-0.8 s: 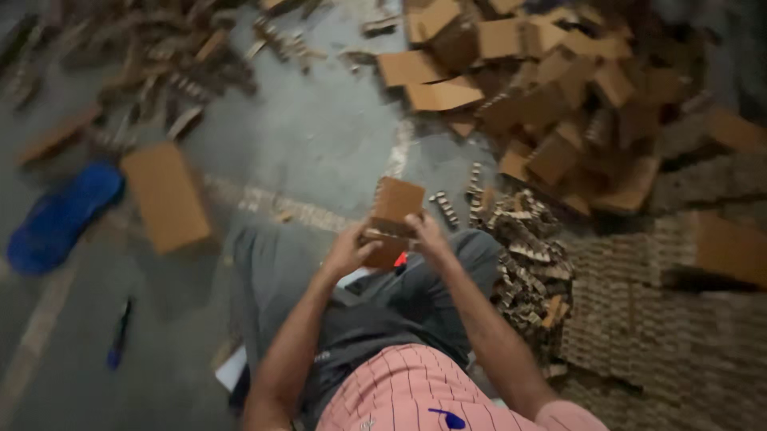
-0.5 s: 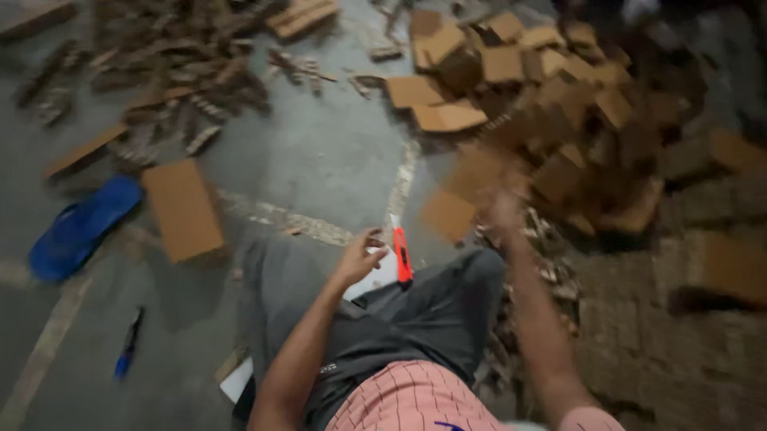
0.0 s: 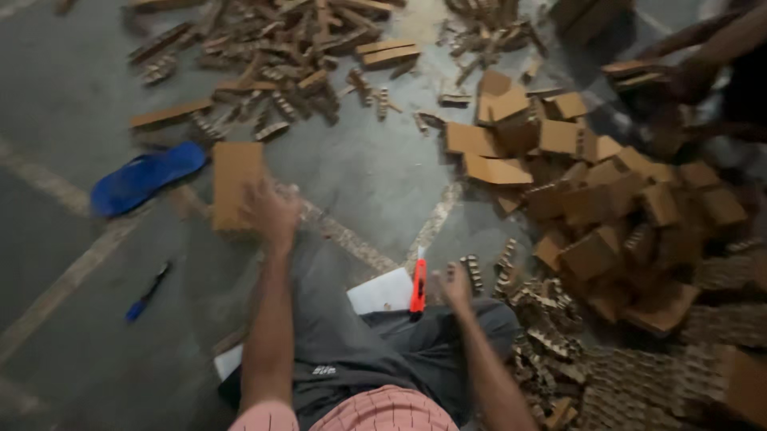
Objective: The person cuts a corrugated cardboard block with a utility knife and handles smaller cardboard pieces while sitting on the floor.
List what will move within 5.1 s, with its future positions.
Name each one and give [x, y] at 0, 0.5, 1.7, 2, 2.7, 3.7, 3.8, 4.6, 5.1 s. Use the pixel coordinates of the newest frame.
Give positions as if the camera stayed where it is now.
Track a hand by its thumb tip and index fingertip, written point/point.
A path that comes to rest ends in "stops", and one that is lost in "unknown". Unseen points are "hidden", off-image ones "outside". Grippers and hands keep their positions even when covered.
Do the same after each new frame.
brown corrugated cardboard piece: [238, 184] [328, 171] [394, 229] [393, 227] [395, 227] [397, 215] [412, 230] [435, 262] [428, 278]
orange utility knife: [418, 285] [432, 268] [390, 223] [389, 221] [376, 216] [400, 291] [405, 310] stops
left hand: [297, 192]/[269, 179] [334, 204]/[305, 168] [385, 240]/[387, 213] [385, 244]/[386, 211] [383, 234]/[387, 213] [389, 231]/[375, 218] [401, 245]/[390, 229] [415, 284]/[416, 264] [418, 279]/[419, 264]
right hand: [434, 267]/[451, 257] [428, 269]/[436, 256] [403, 250]/[403, 222] [403, 248]/[404, 220] [394, 229]/[390, 211] [411, 272]/[416, 260] [420, 257]/[423, 247] [456, 263]/[451, 253] [455, 269]/[446, 263]

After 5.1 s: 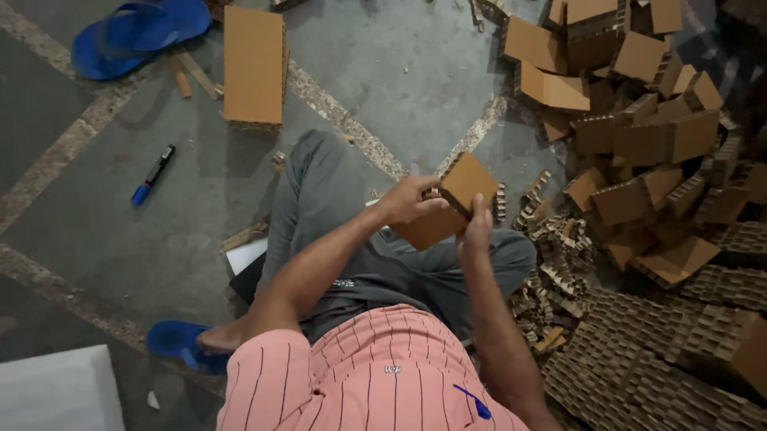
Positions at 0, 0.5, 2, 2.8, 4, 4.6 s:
brown corrugated cardboard piece: [253, 66] [253, 66] [253, 66] [253, 66] [236, 64] [395, 139]
orange utility knife: [425, 233] [425, 233] [425, 233] [425, 233] [415, 205] [452, 192]
left hand: [444, 202]/[445, 186] [434, 220]/[446, 209] [447, 227]/[448, 205] [434, 208]/[434, 195] [271, 95]/[216, 68] [392, 167]/[397, 125]
right hand: [479, 196]/[470, 188] [468, 191]/[454, 193] [509, 196]/[502, 199] [477, 203]/[477, 196] [407, 225]/[423, 206] [446, 204]/[447, 200]

